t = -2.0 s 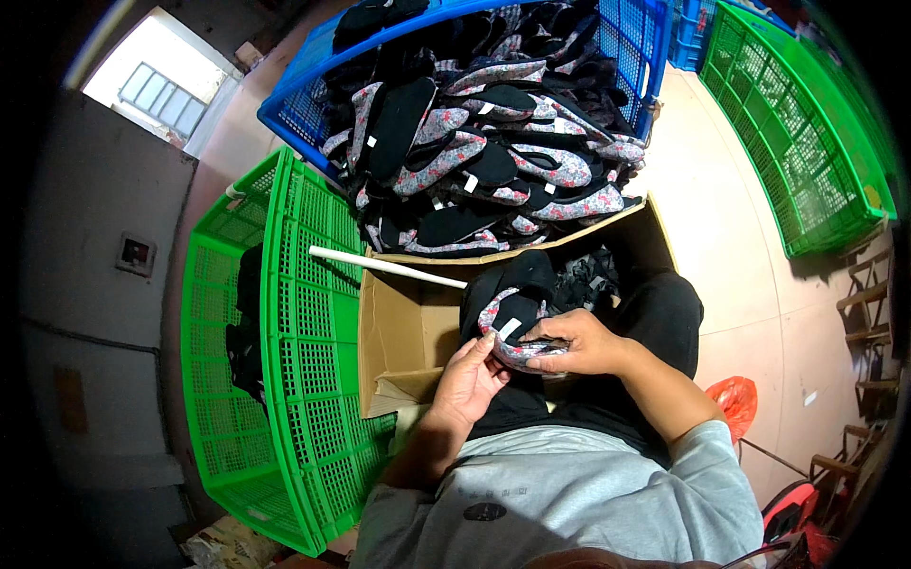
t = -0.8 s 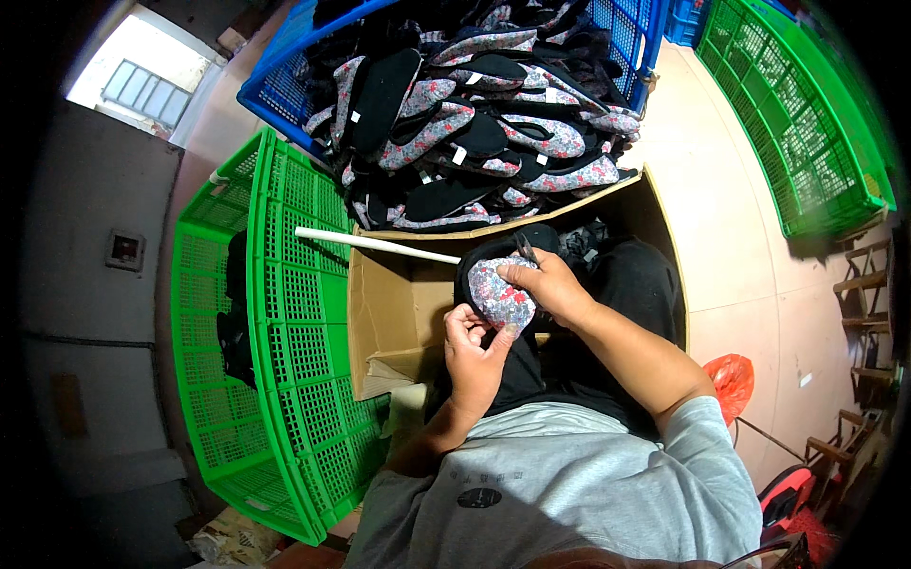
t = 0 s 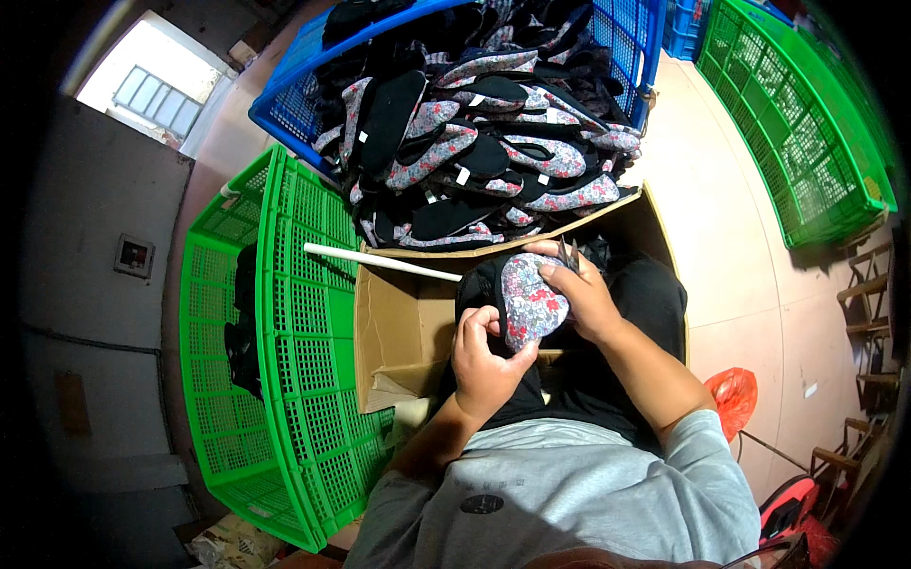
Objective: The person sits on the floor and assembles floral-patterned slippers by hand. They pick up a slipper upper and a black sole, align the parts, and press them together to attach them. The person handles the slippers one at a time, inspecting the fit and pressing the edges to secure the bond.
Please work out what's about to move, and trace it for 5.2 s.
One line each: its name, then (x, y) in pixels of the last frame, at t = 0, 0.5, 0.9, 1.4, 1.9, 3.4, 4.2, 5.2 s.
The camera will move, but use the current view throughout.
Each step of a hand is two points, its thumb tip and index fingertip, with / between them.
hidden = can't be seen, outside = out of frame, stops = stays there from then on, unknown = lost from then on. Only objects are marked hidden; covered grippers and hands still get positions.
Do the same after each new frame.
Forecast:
floral slipper with black sole: (530, 302) (496, 334) (479, 339) (478, 339) (479, 334) (490, 340) (476, 301) (479, 285)
small black thread snips: (568, 256) (541, 301) (518, 325) (511, 329) (513, 320) (520, 308) (504, 318) (501, 313)
left hand: (527, 342)/(496, 313) (481, 359)/(470, 329) (460, 354)/(446, 341) (443, 346)/(442, 334) (474, 349)/(463, 321) (497, 372)/(486, 339) (467, 293)/(462, 284) (465, 276)/(464, 269)
right hand: (544, 271)/(529, 252) (521, 334)/(506, 310) (505, 348)/(485, 320) (496, 352)/(481, 315) (493, 343)/(493, 294) (514, 322)/(520, 304) (498, 332)/(502, 321) (496, 328)/(500, 316)

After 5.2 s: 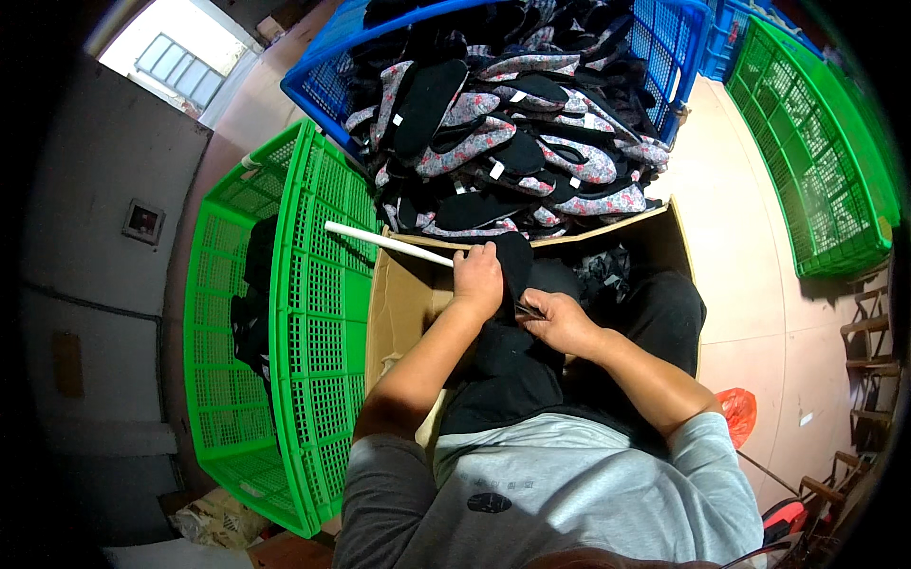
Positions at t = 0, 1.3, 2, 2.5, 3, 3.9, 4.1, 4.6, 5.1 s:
floral slipper with black sole: (507, 280) (530, 312) (513, 300) (510, 311) (527, 319) (548, 311) stops
small black thread snips: (528, 310) (587, 283) (605, 275) (602, 288) (614, 292) (610, 273) stops
left hand: (492, 270)/(491, 263) (514, 327)/(521, 306) (545, 319)/(536, 323) (558, 305)/(567, 296) (549, 303)/(569, 295) (545, 277)/(567, 270) stops
right hand: (522, 325)/(527, 313) (567, 284)/(557, 284) (587, 272)/(578, 266) (583, 286)/(569, 274) (594, 295)/(576, 278) (585, 278)/(577, 257) (583, 274)/(574, 252) stops

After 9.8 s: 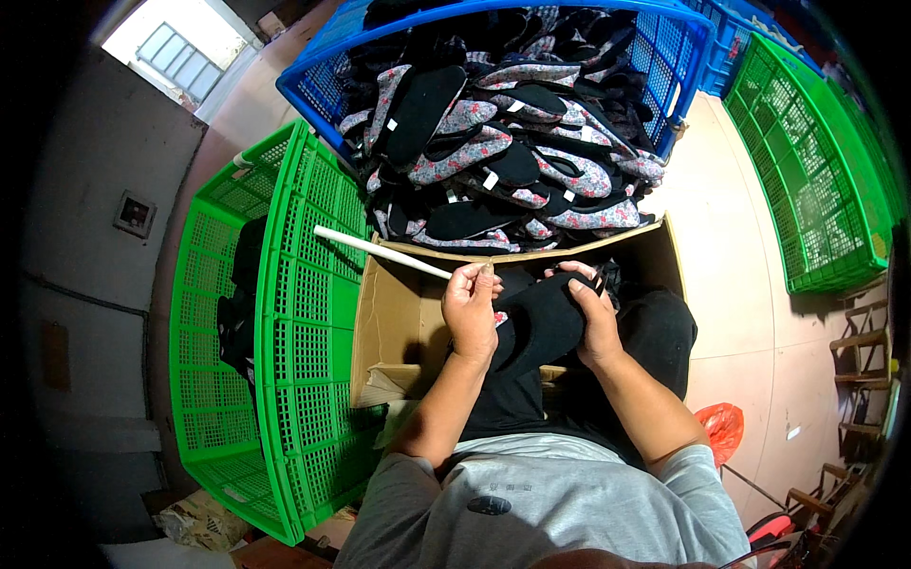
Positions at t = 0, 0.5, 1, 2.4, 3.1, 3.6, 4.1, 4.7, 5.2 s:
left hand: (487, 268)/(488, 267) (484, 272)/(483, 267) (488, 278)/(488, 274) (493, 282)/(491, 269) (493, 286)/(494, 270) (497, 284)/(483, 257) (486, 280)/(468, 256) stops

